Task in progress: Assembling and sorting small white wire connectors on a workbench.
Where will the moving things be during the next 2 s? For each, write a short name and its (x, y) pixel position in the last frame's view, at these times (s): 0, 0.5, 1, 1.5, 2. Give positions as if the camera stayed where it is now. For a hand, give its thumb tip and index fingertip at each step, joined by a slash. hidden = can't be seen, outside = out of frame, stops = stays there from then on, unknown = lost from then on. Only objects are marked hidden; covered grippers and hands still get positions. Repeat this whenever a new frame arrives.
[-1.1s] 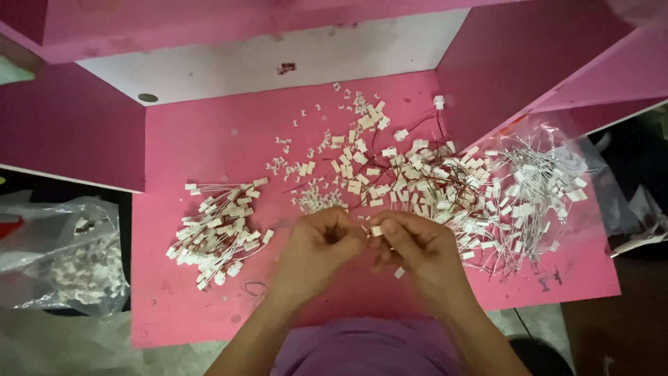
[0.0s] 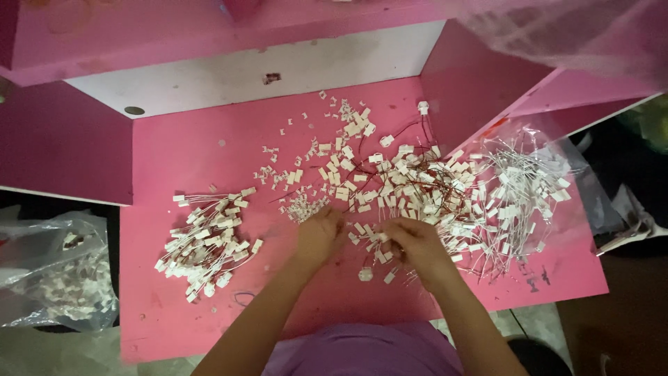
short wire with white connectors: (376, 249) (366, 236) (372, 216) (375, 218) (413, 229)
left hand: (342, 219)/(345, 210) (365, 220)/(368, 208) (369, 222)/(368, 210) (369, 228)/(371, 210) (345, 223)/(345, 214)
right hand: (387, 225)/(379, 231) (379, 217)/(370, 220) (385, 206)/(380, 209) (388, 207)/(380, 210) (428, 208)/(423, 211)

